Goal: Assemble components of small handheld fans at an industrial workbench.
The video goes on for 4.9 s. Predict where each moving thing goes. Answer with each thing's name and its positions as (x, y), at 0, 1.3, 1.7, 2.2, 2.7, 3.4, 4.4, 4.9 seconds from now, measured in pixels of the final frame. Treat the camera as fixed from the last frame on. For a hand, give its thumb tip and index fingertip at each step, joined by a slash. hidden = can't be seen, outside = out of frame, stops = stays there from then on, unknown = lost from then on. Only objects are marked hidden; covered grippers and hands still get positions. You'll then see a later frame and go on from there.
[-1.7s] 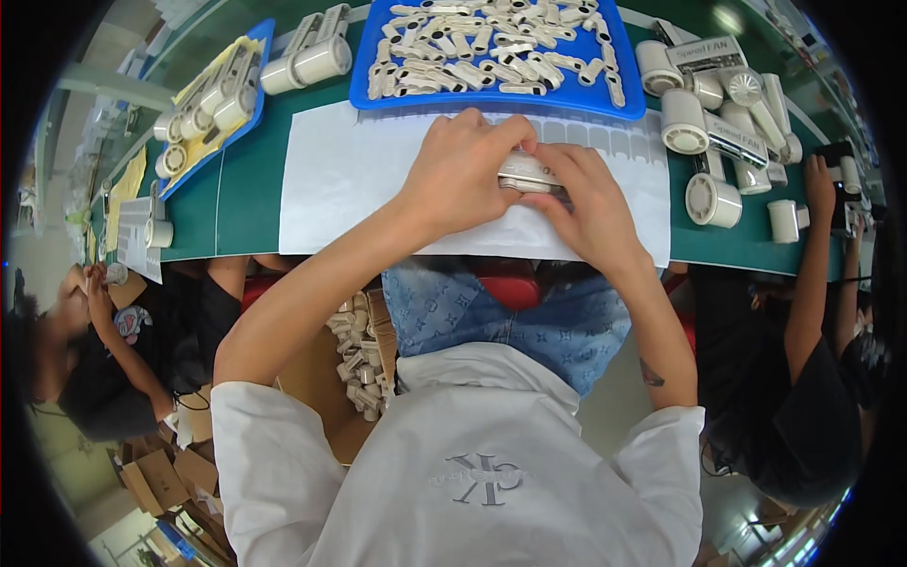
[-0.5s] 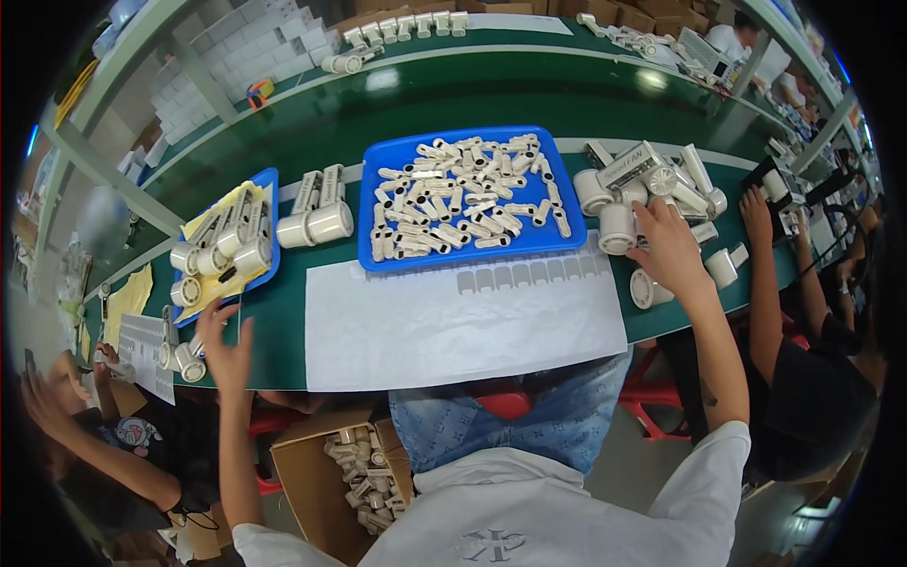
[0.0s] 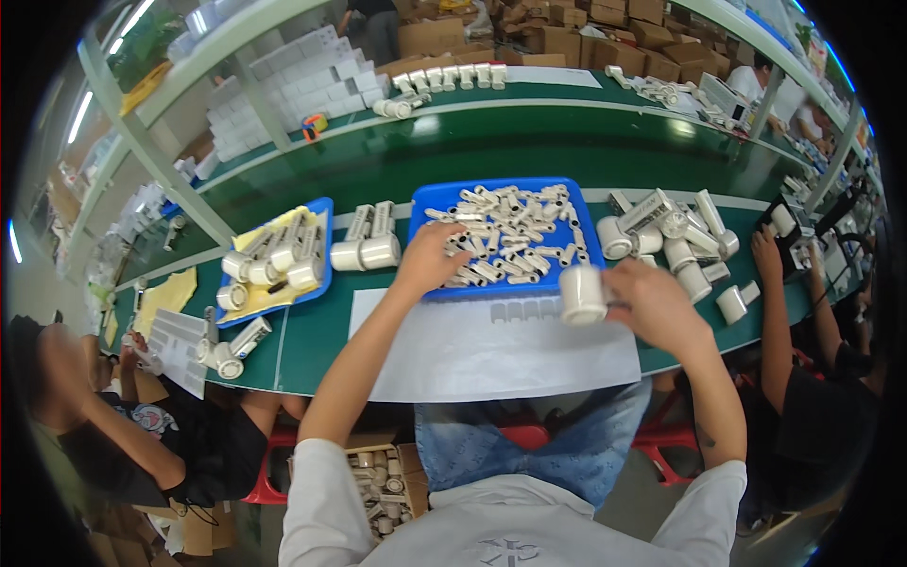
white handheld fan: (595, 295) hidden (556, 296) (520, 319) (523, 320) (536, 342) stops
small white cover plate with hole: hidden (580, 322) (618, 466) (535, 319) (532, 322) (534, 355) stops
left hand: (469, 254)/(461, 229) (568, 339)/(577, 307) (564, 494)/(603, 446) (509, 348)/(524, 309) (520, 339)/(522, 313) (524, 360)/(527, 337) (524, 361)/(522, 326) (525, 362)/(528, 329)
right hand: (613, 316)/(611, 287) (602, 319)/(578, 307) (670, 476)/(642, 463) (544, 329)/(541, 313) (544, 330)/(538, 316) (543, 367)/(538, 331) (539, 359)/(533, 322) (542, 363)/(536, 324)

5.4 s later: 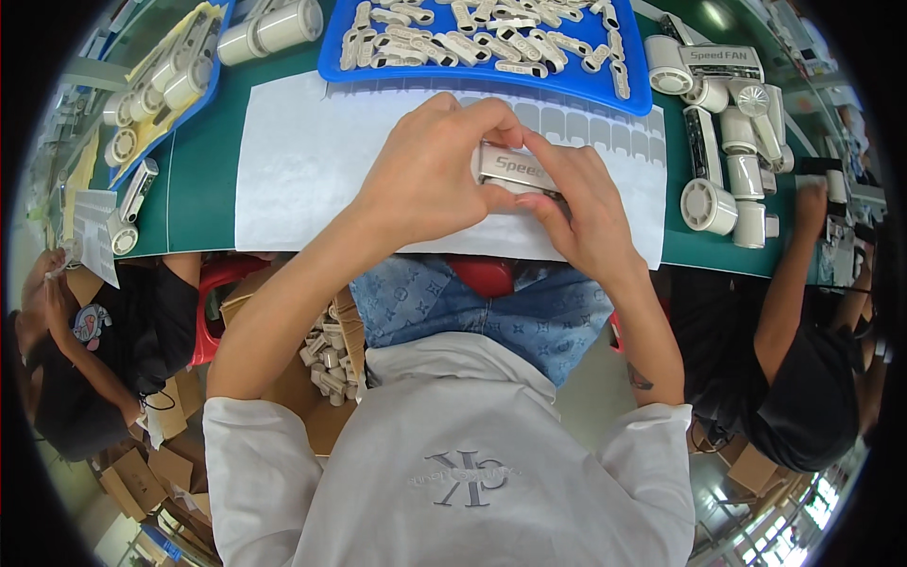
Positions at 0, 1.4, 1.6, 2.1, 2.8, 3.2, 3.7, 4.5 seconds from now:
white handheld fan: (513, 169) (152, 195) stops
white handheld fan: (704, 62) (683, 63) (719, 64) (522, 168) (557, 176) (543, 150) (521, 159) (519, 155)
small white cover plate with hole: hidden hidden hidden hidden (626, 199) (638, 170) (542, 161) (536, 156)
left hand: (520, 203)/(516, 143) (260, 117)/(246, 90) (399, 46)/(390, 18) outside (623, 242)/(669, 127) (520, 191)/(545, 91) (506, 193)/(529, 140) (509, 183)/(530, 132)
right hand: (522, 205)/(529, 134) (712, 82)/(706, 48) (738, 95)/(748, 68) (588, 152)/(570, 148) (620, 225)/(628, 152) (640, 183)/(639, 138) (554, 180)/(551, 147) (563, 182)/(549, 165)

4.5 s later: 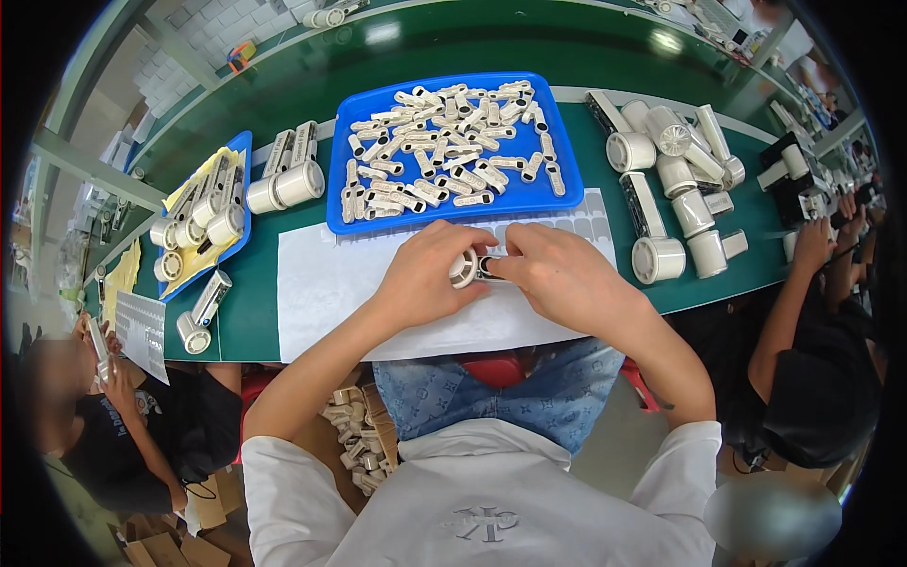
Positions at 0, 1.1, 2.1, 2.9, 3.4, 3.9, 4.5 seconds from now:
white handheld fan: (479, 268) (484, 267) (508, 297) (505, 284) (500, 287) (287, 283) (189, 315)
small white cover plate with hole: (493, 265) (501, 264) (499, 307) (500, 296) (503, 293) hidden hidden
left hand: (483, 289)/(489, 245) (482, 285)/(486, 251) (494, 320)/(483, 296) (490, 299)/(492, 266) (505, 301)/(501, 260) (307, 280)/(291, 238) (187, 309)/(184, 291)
right hand: (518, 280)/(505, 269) (512, 275)/(504, 254) (516, 316)/(505, 272) (513, 309)/(504, 262) (510, 302)/(507, 258) (607, 282)/(606, 234) (622, 280)/(618, 244)

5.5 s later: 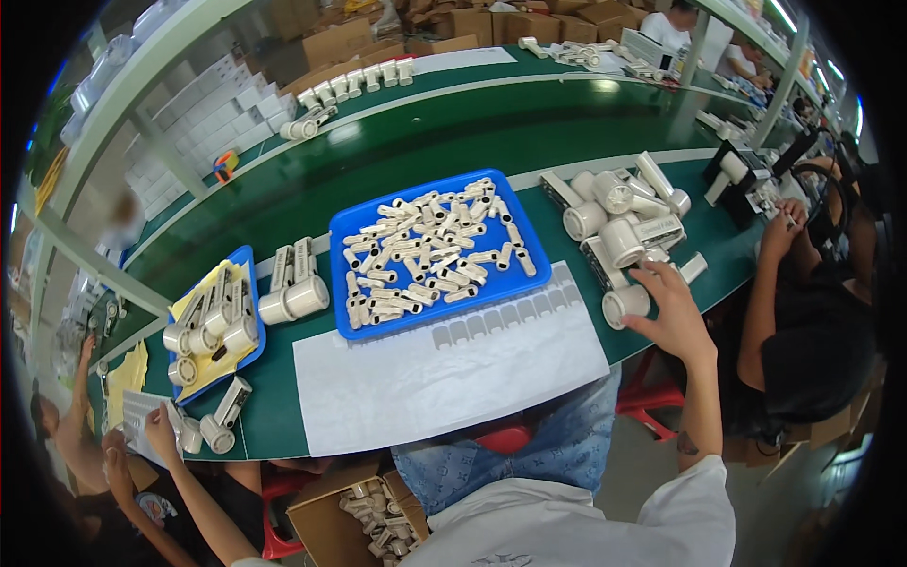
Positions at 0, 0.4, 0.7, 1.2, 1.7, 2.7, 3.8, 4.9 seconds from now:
white handheld fan: (615, 288) (616, 291) (602, 330) (590, 331) (512, 335) (498, 356) (493, 355) (496, 367)
small white cover plate with hole: hidden hidden hidden hidden hidden (525, 305) (507, 348) (493, 379)
left hand: (163, 400)/(162, 409) (206, 328)/(205, 314) (286, 83)/(276, 16) unknown
right hand: (630, 318)/(639, 271) (620, 336)/(629, 285) (606, 370)/(613, 314) (582, 365)/(596, 311) (501, 316)/(507, 290) (523, 292)/(526, 288) (518, 356)/(511, 340) (510, 384)/(492, 345)

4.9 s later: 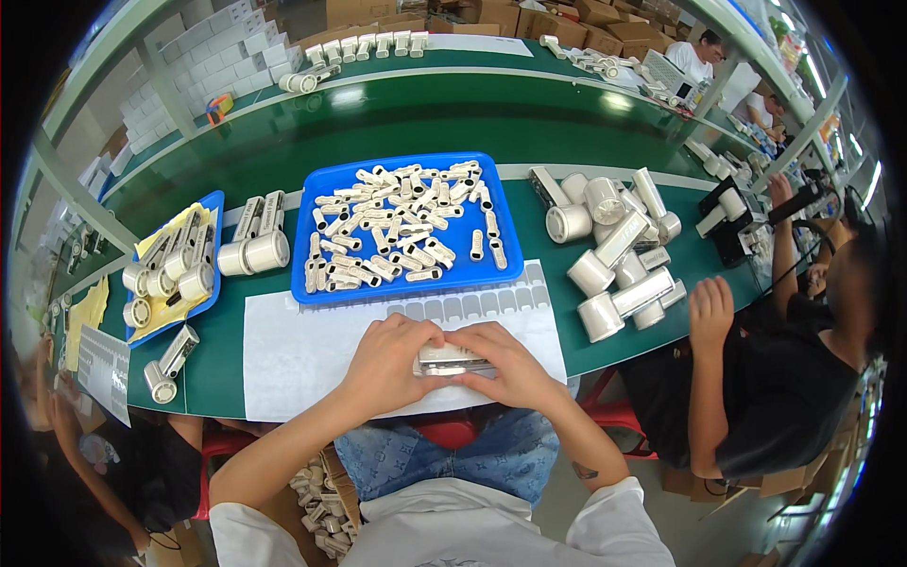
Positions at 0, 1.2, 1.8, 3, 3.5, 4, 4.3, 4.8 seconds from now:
white handheld fan: (448, 359) (454, 349) (450, 349) (451, 342) (208, 328) (126, 366) (131, 368) (134, 387)
left hand: (444, 379)/(440, 350) (465, 368)/(451, 336) (445, 370)/(446, 332) (439, 356)/(444, 319) (234, 347)/(206, 317) (135, 366)/(123, 368) (130, 355)/(118, 355) (226, 276)/(217, 254)
right hand: (460, 379)/(447, 334) (464, 370)/(456, 332) (466, 365)/(454, 325) (467, 365)/(461, 320) (505, 339)/(502, 302) (492, 346)/(488, 316) (558, 314)/(554, 282) (594, 345)/(592, 304)

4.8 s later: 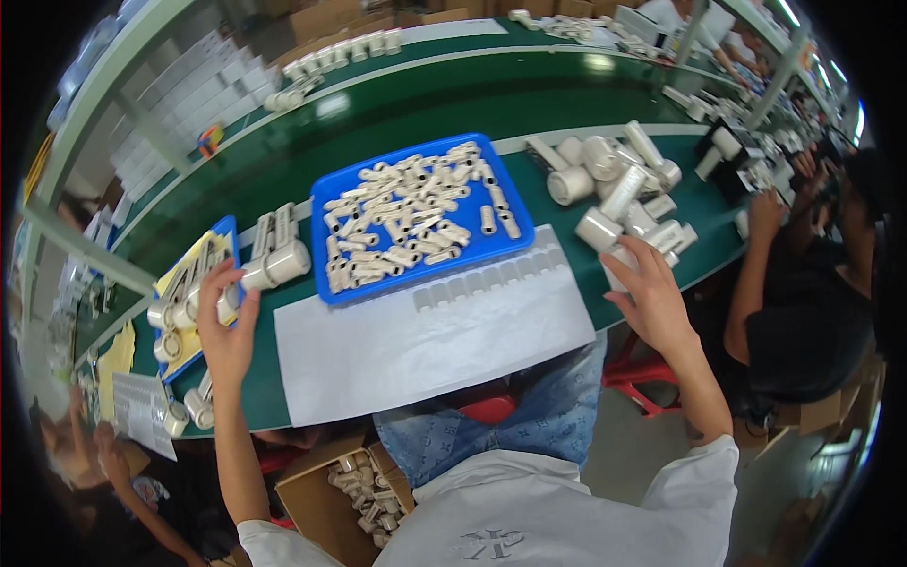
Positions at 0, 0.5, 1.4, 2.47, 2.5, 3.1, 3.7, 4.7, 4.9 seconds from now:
white handheld fan: (632, 261) (520, 311) (495, 306) (490, 303) (489, 303) (476, 308) (472, 332) (469, 325) (458, 324)
small white cover plate with hole: hidden hidden (455, 259) (531, 287) (526, 288) (489, 303) (469, 327) hidden hidden
left hand: (251, 293)/(239, 274) (412, 239)/(410, 210) (444, 259)/(441, 241) (474, 319)/(481, 283) (476, 325)/(481, 286) (477, 322)/(476, 291) (450, 349)/(452, 330) (454, 341)/(452, 306) (440, 339)/(437, 304)
right hand: (614, 298)/(606, 259) (461, 351)/(457, 306) (491, 297)/(499, 262) (544, 297)/(533, 273) (538, 299)/(528, 274) (507, 312)/(494, 297) (480, 340)/(474, 303) (469, 348)/(462, 307) (459, 345)/(452, 307)

